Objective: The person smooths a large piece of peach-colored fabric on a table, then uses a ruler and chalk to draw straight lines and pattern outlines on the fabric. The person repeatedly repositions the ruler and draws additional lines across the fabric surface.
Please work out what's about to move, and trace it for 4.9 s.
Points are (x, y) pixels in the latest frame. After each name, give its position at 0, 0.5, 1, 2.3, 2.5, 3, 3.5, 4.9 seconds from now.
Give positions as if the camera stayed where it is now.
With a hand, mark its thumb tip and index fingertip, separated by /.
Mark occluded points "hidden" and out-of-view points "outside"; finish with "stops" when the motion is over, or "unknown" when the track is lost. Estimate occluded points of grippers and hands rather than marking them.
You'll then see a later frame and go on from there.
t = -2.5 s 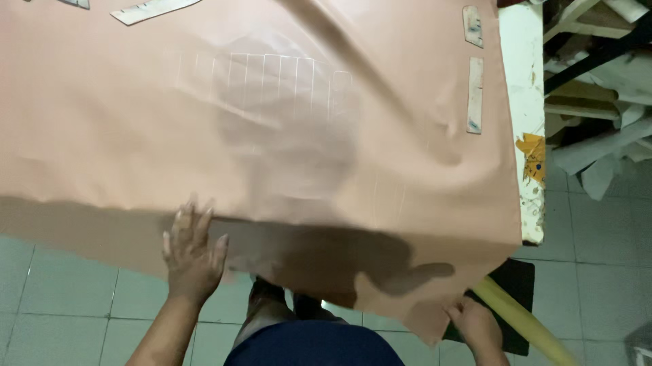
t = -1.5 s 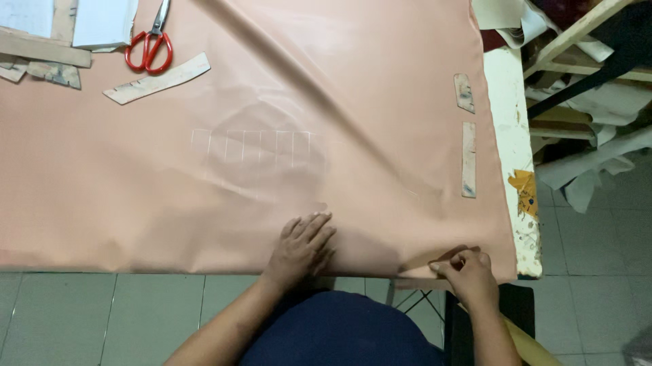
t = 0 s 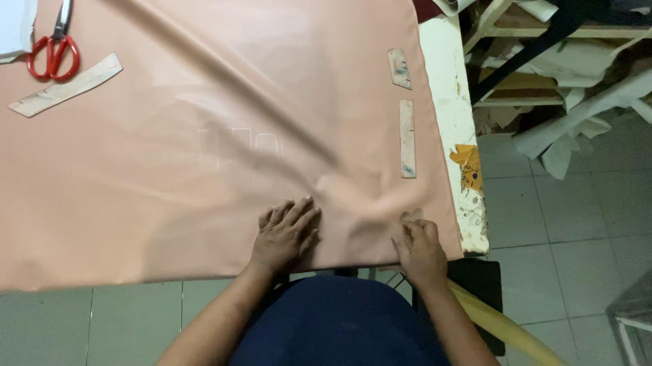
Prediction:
large peach fabric sheet: (224, 137) (233, 134) (224, 132) (244, 123) (247, 122) (245, 113) (221, 99) (244, 104)
long straight ruler strip: (407, 138) (407, 138) (407, 138) (407, 138) (407, 138) (407, 138) (409, 121) (415, 143)
left hand: (315, 234)/(315, 208) (318, 235)/(319, 207) (316, 234)/(317, 208) (377, 197)/(386, 171) (367, 187)/(373, 157) (370, 183)/(374, 151) (360, 162)/(357, 125) (320, 136)/(305, 110)
right hand: (393, 239)/(403, 222) (362, 244)/(364, 219) (393, 222)/(400, 208) (400, 214)/(408, 202) (404, 213)/(409, 202) (409, 158)/(417, 139) (399, 125)/(411, 99) (430, 107)/(433, 113)

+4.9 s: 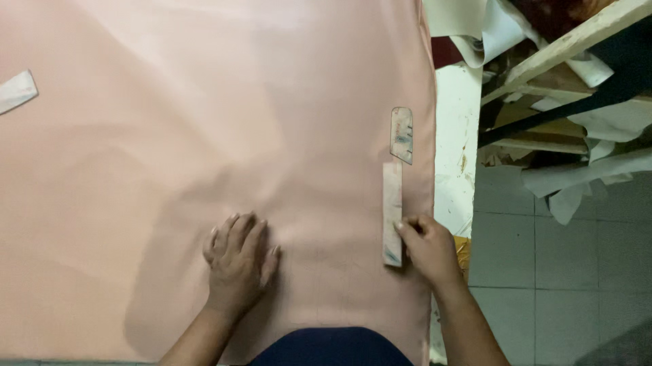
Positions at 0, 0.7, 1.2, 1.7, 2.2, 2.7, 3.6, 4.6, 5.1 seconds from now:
large peach fabric sheet: (214, 178) (220, 191) stops
long straight ruler strip: (392, 215) (350, 161) (349, 162) (348, 163) (350, 161) (351, 161) (358, 157) (359, 152) (359, 159)
thin yellow marking stick: hidden hidden hidden hidden hidden hidden hidden (352, 101) (367, 140)
left hand: (277, 249)/(266, 220) (338, 201)/(335, 157) (338, 204)/(337, 159) (339, 203)/(336, 159) (341, 202)/(338, 158) (336, 203)/(345, 167) (363, 221)/(359, 205) (348, 194)/(347, 185) (338, 195)/(344, 180)
right hand: (396, 224)/(401, 224) (366, 203)/(364, 182) (364, 206)/(358, 187) (363, 205)/(357, 188) (363, 206)/(358, 185) (365, 208)/(361, 186) (338, 186)/(343, 186) (353, 97)/(356, 98) (372, 137)/(375, 140)

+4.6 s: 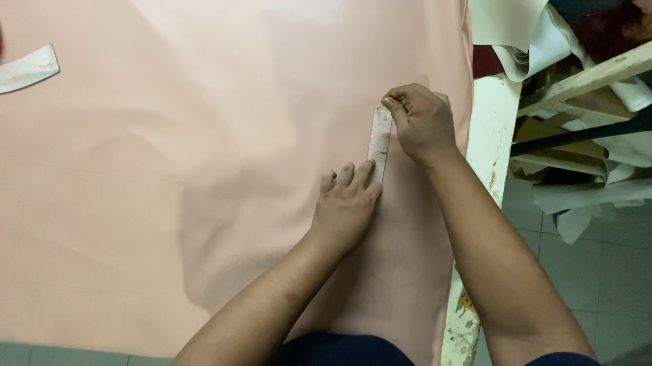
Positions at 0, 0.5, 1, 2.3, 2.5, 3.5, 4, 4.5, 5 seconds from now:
long straight ruler strip: (378, 155) (379, 162) (378, 162) (353, 160) (355, 158) (357, 157) (358, 154) (362, 153) (362, 149)
thin yellow marking stick: (384, 104) (396, 145) (388, 218) (378, 204) (380, 204) (387, 191) (384, 157) (372, 129) (362, 103)
left hand: (372, 198)/(371, 188) (361, 198)/(368, 184) (363, 194)/(369, 184) (338, 199)/(348, 162) (340, 199)/(350, 163) (343, 197)/(352, 169) (365, 197)/(362, 174) (376, 227)/(381, 209) (373, 178)/(365, 157)
right hand: (386, 99)/(389, 100) (402, 143)/(404, 145) (394, 219)/(392, 218) (372, 209)/(361, 194) (371, 209)/(362, 193) (391, 193)/(376, 188) (376, 157)/(374, 155) (349, 185)/(349, 186) (362, 99)/(365, 101)

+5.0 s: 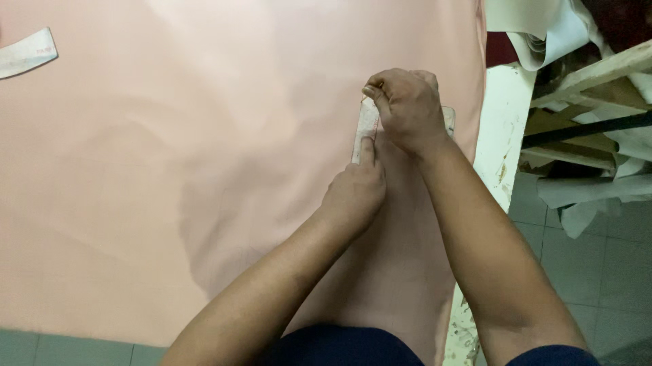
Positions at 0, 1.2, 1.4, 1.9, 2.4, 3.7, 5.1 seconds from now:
long straight ruler strip: (365, 142) (363, 147) (363, 148) (362, 149) (341, 147) (340, 148) (343, 142)
thin yellow marking stick: (366, 95) (355, 203) (356, 206) (382, 183) (370, 190) (373, 194) hidden
left hand: (376, 173)/(368, 152) (351, 175)/(360, 162) (351, 175)/(361, 162) (349, 183)/(357, 154) (327, 184)/(334, 149) (327, 185)/(335, 151) (363, 213)/(366, 191)
right hand: (366, 90)/(369, 91) (362, 209)/(362, 204) (362, 212)/(361, 206) (388, 188)/(378, 181) (359, 196)/(349, 184) (363, 202)/(352, 183) (317, 176)/(320, 177)

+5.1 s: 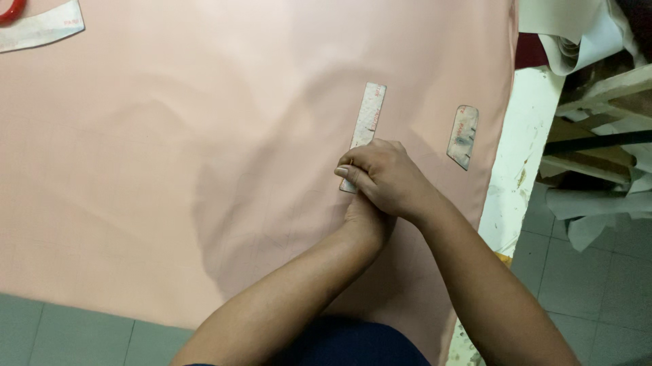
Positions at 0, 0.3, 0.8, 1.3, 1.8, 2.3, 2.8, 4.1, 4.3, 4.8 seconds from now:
long straight ruler strip: (364, 137) (361, 137) (362, 132) (363, 138) (358, 139) (358, 139) (360, 141) (344, 145) (342, 146) (339, 152)
thin yellow marking stick: hidden (353, 138) (372, 75) (384, 144) (351, 193) (394, 148) hidden hidden hidden hidden
left hand: (379, 210)/(383, 189) (377, 192)/(378, 162) (370, 167)/(365, 157) (350, 169)/(354, 166) (350, 168)/(346, 168) (340, 173)/(351, 146) (342, 171)/(348, 139) (325, 188)/(332, 140) (324, 195)/(333, 150) (323, 202)/(331, 157)
right hand: (341, 170)/(344, 170) (347, 129)/(353, 130) (372, 66)/(376, 71) (394, 132)/(391, 139) (355, 197)/(356, 193) (382, 145)/(380, 129) (366, 124)/(382, 87) (356, 184)/(357, 165) (353, 185)/(353, 162) (345, 193)/(349, 168)

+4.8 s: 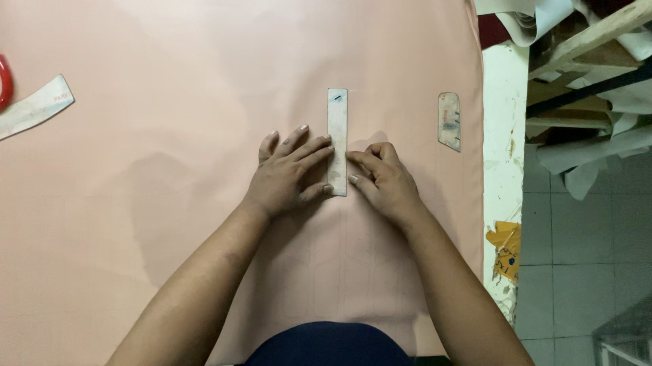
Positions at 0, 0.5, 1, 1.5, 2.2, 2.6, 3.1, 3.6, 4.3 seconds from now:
long straight ruler strip: (337, 141) (336, 142) (336, 142) (335, 141) (336, 140) (338, 140) (334, 138) (332, 137) (319, 139)
thin yellow marking stick: hidden hidden (364, 185) (341, 195) (357, 163) (322, 179) (325, 88) (329, 76) (355, 148)
left hand: (332, 191)/(330, 148) (330, 190)/(328, 147) (330, 189)/(327, 149) (327, 185)/(328, 151) (339, 186)/(333, 171) (358, 214)/(358, 212) (346, 197)/(338, 176) (343, 198)/(336, 181) (311, 179)/(312, 139)
right hand: (351, 179)/(349, 154) (348, 181)/(348, 155) (372, 176)/(362, 176) (347, 196)/(344, 194) (352, 166)/(353, 163) (320, 181)/(326, 179) (322, 83)/(330, 83) (328, 73)/(333, 74) (345, 154)/(339, 148)

